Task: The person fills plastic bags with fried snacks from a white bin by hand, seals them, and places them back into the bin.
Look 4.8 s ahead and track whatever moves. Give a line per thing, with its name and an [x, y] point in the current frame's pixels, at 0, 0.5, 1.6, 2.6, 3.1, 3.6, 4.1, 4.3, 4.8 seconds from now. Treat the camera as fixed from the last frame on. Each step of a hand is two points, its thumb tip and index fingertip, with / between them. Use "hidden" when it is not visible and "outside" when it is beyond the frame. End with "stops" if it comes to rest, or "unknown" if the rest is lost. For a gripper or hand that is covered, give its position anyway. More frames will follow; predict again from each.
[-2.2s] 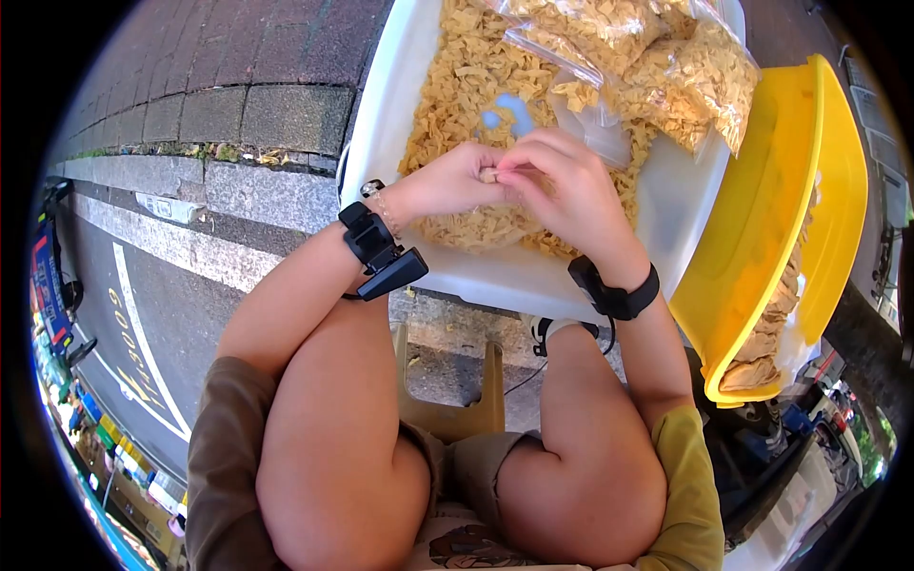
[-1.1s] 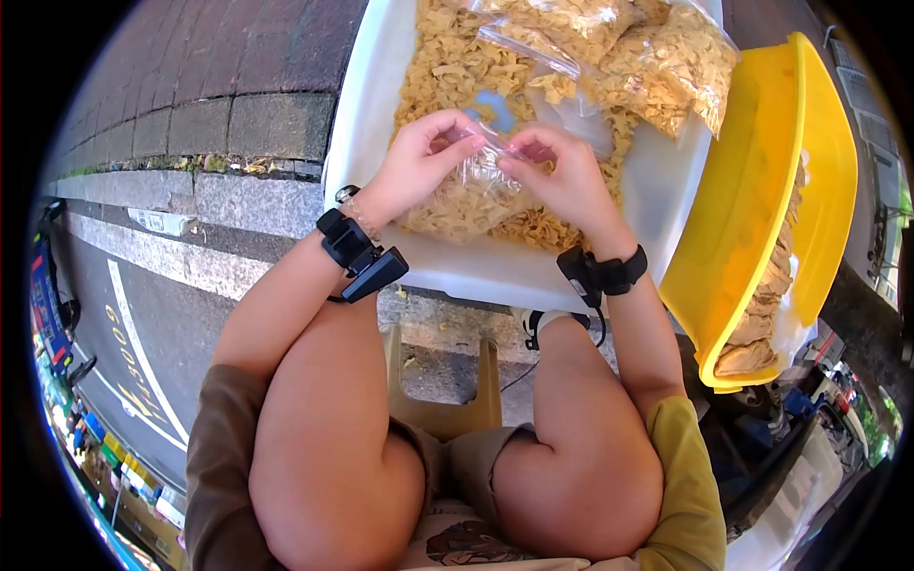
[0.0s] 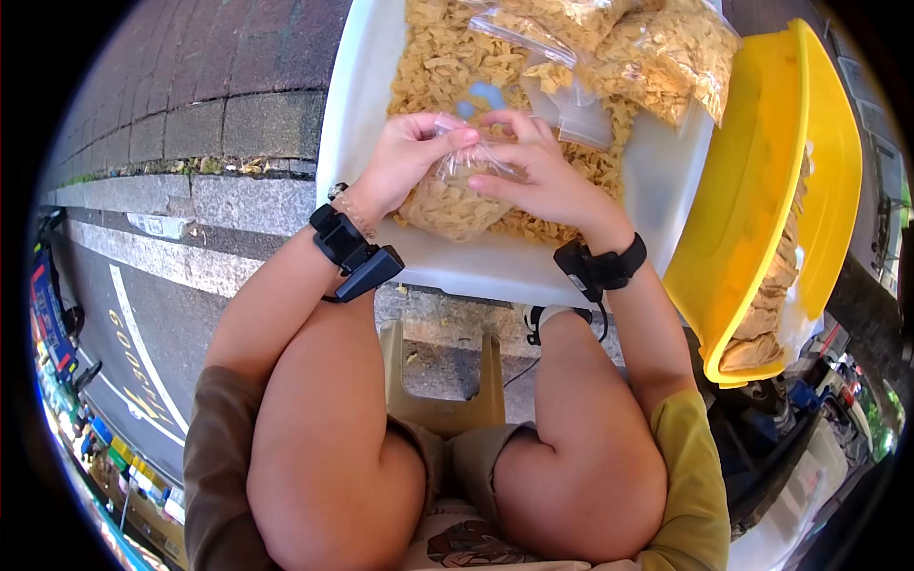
left hand: [470, 132]/[474, 131] [467, 124]/[471, 121] [471, 130]/[473, 126] [473, 140]/[475, 136] [474, 141]/[474, 136] stops
right hand: [473, 182]/[467, 155] [484, 164]/[477, 136] [520, 172]/[508, 137] [508, 173]/[501, 149] [492, 182]/[479, 163] [512, 166]/[515, 155] [522, 157]/[524, 155] [518, 152]/[522, 151] [496, 149]/[503, 148]

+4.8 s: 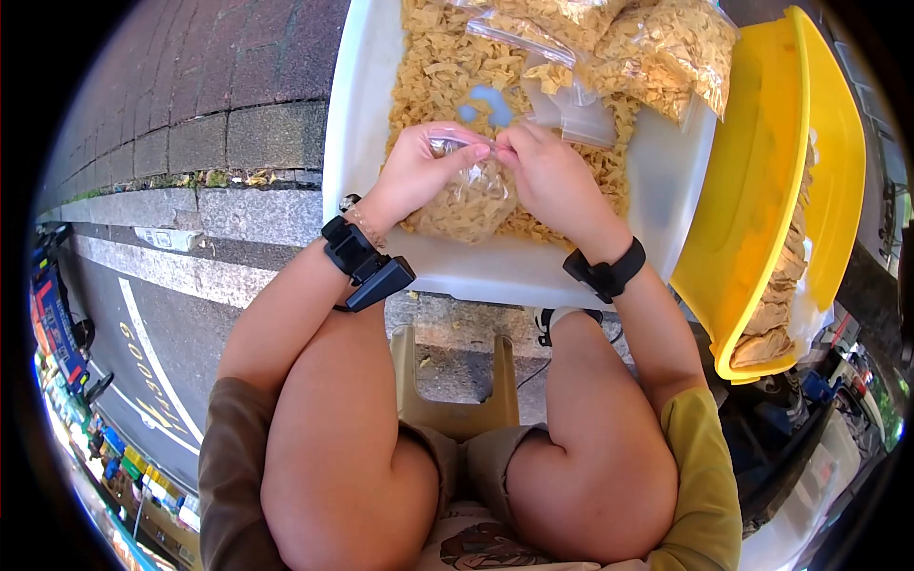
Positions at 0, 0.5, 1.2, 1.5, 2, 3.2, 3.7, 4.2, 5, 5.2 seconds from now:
clear zip bag filled with fried snacks: [468, 197] [469, 198] [465, 188] [489, 139] [495, 175] [498, 173] [500, 166] [513, 169] [479, 175] [479, 174]
left hand: [483, 147]/[486, 145] [477, 136]/[478, 138] [446, 110]/[462, 127] [423, 102]/[445, 104] [466, 164]/[466, 169] [495, 216]/[494, 192] [498, 223]/[502, 204] [492, 173]/[490, 183] [501, 214]/[479, 201] [480, 220]/[480, 197]
right hand: [499, 153]/[507, 151] [491, 145]/[502, 142] [483, 153]/[514, 144] [501, 173]/[515, 125] [522, 211]/[530, 146] [508, 195]/[523, 200] [497, 228]/[508, 240] [499, 215]/[508, 227] [466, 151]/[480, 145] [465, 140]/[478, 140]

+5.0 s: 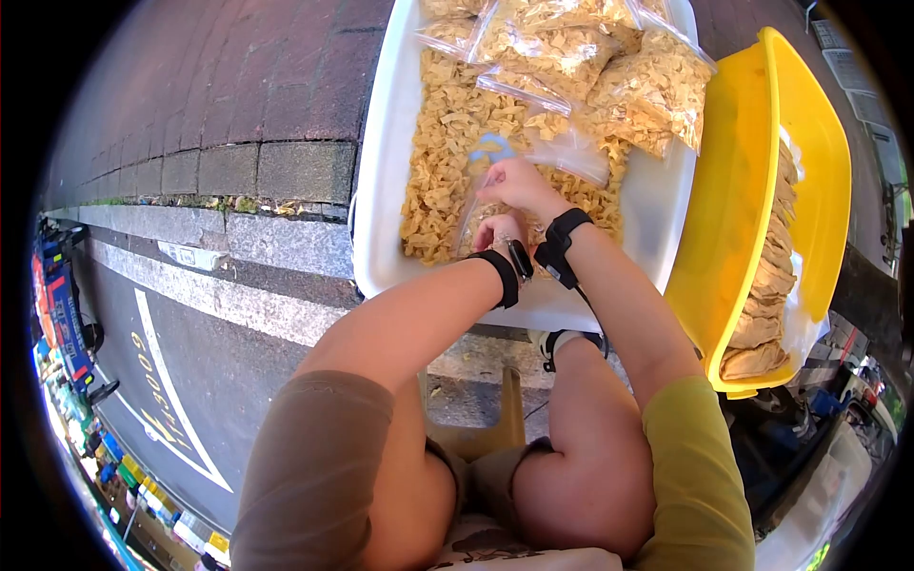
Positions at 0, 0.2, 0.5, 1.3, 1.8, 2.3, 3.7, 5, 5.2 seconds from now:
clear zip bag filled with fried snacks: [488, 214] [489, 214] [494, 208] [513, 218] [500, 205] [535, 113] [475, 124] [640, 1] [640, 1]
pile of loose fried snacks: [450, 164] [450, 164] [450, 164] [450, 164] [450, 164] [450, 164] [450, 164] [450, 164] [517, 199]
left hand: [509, 250]/[489, 238] [489, 255]/[489, 235] [529, 244]/[507, 215] [493, 186]/[489, 181] [478, 149]/[486, 151] [510, 147]/[499, 108] [464, 92]/[451, 71] [488, 209]/[484, 196] [490, 173]/[482, 153]
right hand: [477, 193]/[489, 188] [476, 183]/[487, 183] [488, 173]/[490, 176] [517, 176]/[519, 174] [505, 217]/[499, 182] [541, 136]/[565, 93] [498, 186]/[510, 141] [582, 132]/[571, 130] [561, 168]/[557, 171]

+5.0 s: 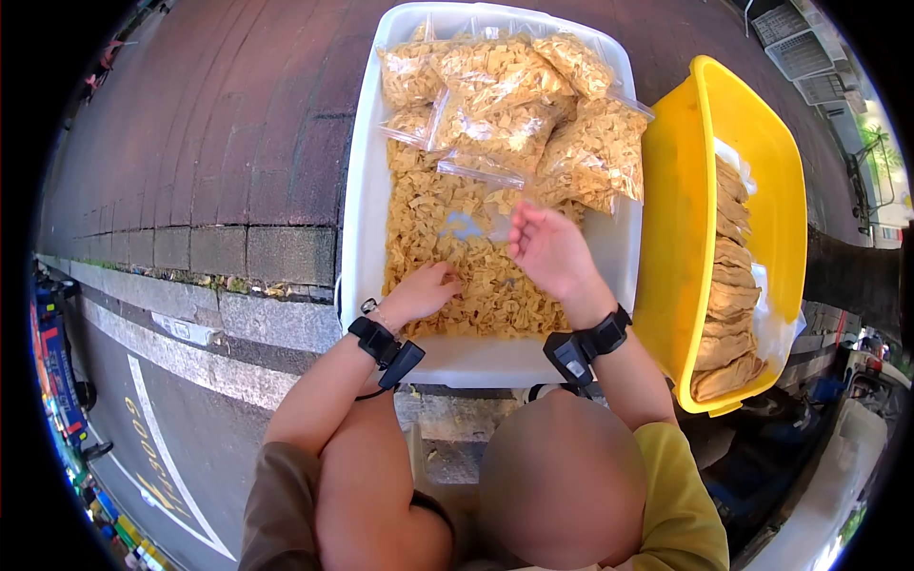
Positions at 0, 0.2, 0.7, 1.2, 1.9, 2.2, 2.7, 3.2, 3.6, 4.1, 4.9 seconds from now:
stack of empty clear zip bags: [514, 211] [514, 211] [528, 224] [531, 224] [533, 227] [540, 240] [537, 224] [567, 204] [572, 202] [586, 206] [600, 171]
pile of loose fried snacks: [478, 271] [476, 281] [474, 279] [477, 279] [476, 278] [476, 280] [478, 279] [477, 273] [478, 275] [479, 272] [500, 280]
left hand: [459, 284]/[454, 272] [457, 252]/[448, 233] [438, 243]/[428, 201] [436, 252]/[433, 207] [435, 252]/[434, 207] [435, 252]/[434, 206] [437, 248]/[435, 206] [433, 199]/[409, 162] [421, 172]/[403, 135] [444, 155]/[421, 123] [512, 286]/[501, 273]
right hand: [531, 206]/[521, 205] [520, 237]/[517, 240] [537, 221]/[526, 228] [537, 210]/[533, 215] [544, 214]/[544, 207] [556, 215]/[554, 211] [564, 210]/[575, 177] [620, 202]/[620, 186] [624, 195]/[624, 182] [634, 199]/[640, 192] [633, 189]/[638, 176]

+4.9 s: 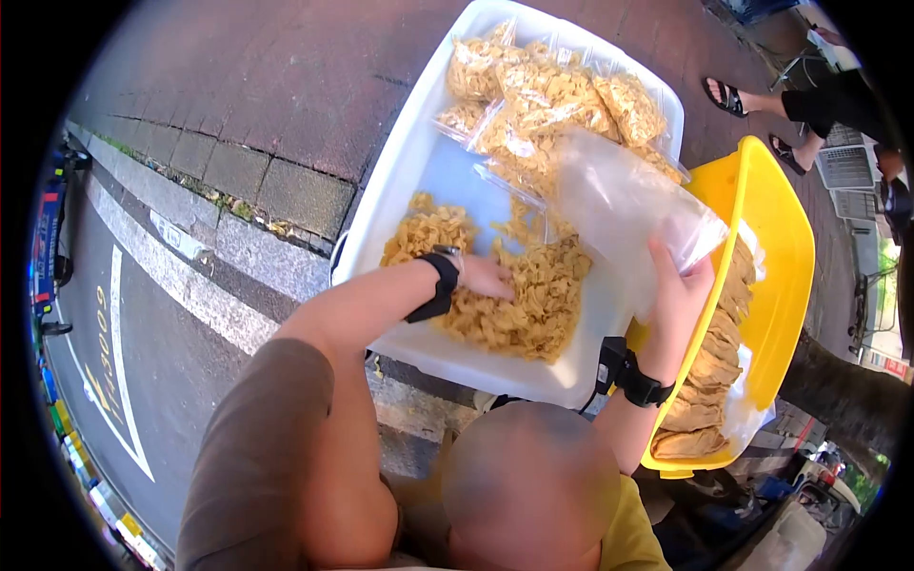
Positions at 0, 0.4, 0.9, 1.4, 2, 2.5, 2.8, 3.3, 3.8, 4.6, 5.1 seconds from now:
stack of empty clear zip bags: [634, 207] [705, 194] [563, 59] [562, 67] [553, 130] stops
single clear zip bag: hidden hidden hidden hidden hidden [482, 243] [461, 251] [463, 230] [443, 218] [460, 216] [476, 233]
pile of loose fried snacks: [500, 285] [491, 273] [483, 270] [489, 275] [492, 272] [522, 262] stops
left hand: [509, 296]/[501, 281] [490, 272]/[493, 239] [458, 248]/[445, 230] [458, 247]/[447, 232] [457, 244]/[451, 230] [444, 296]/[427, 299] [448, 266]/[442, 268] [425, 192]/[488, 256] [426, 187]/[497, 235] [452, 236]/[497, 225] [447, 264]/[510, 245]
right hand: [655, 236]/[664, 226] [715, 205]/[726, 190] [545, 107]/[550, 75] [561, 122]/[562, 117] [574, 133]/[582, 124] [449, 273]/[456, 275] [442, 274]/[450, 267] [466, 278]/[474, 267] [478, 273]/[469, 243] [453, 267]/[445, 236] [436, 272]/[441, 223]

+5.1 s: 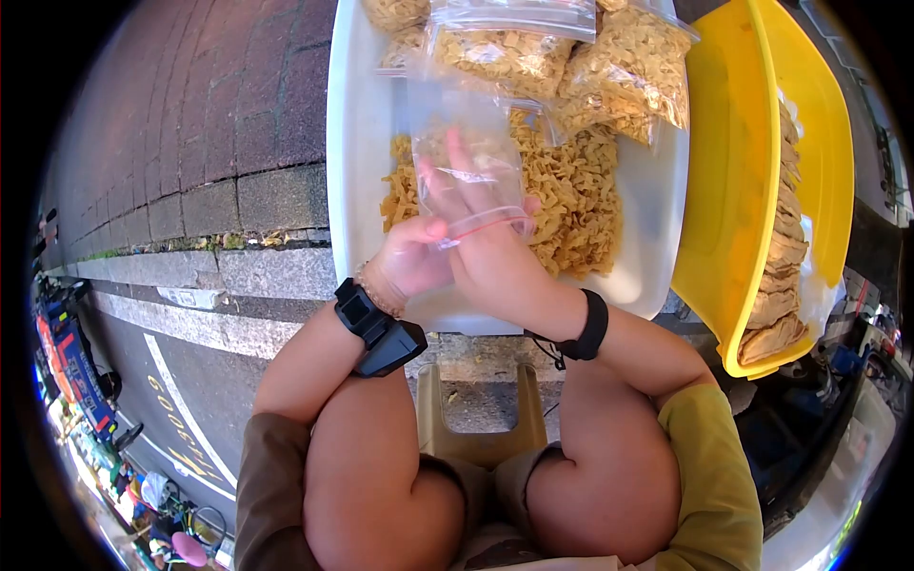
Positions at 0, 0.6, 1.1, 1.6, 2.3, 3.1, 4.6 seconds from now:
single clear zip bag: [464, 164] [468, 158] [429, 158] [432, 152] [434, 148] [436, 138] [450, 156]
handful of fried snacks: hidden hidden hidden [522, 174] [494, 204] [479, 200] [452, 178]
left hand: [436, 220]/[514, 161] [464, 211]/[507, 191] [403, 140]/[445, 132] [439, 153]/[429, 129] [421, 142]/[467, 144] [440, 162]/[486, 156] [453, 178]/[494, 175]
right hand: [434, 228]/[416, 169] [438, 216]/[434, 154] [509, 260]/[505, 148] [506, 222]/[490, 147] [506, 222]/[502, 158] [478, 217]/[491, 141] [461, 238]/[450, 164]

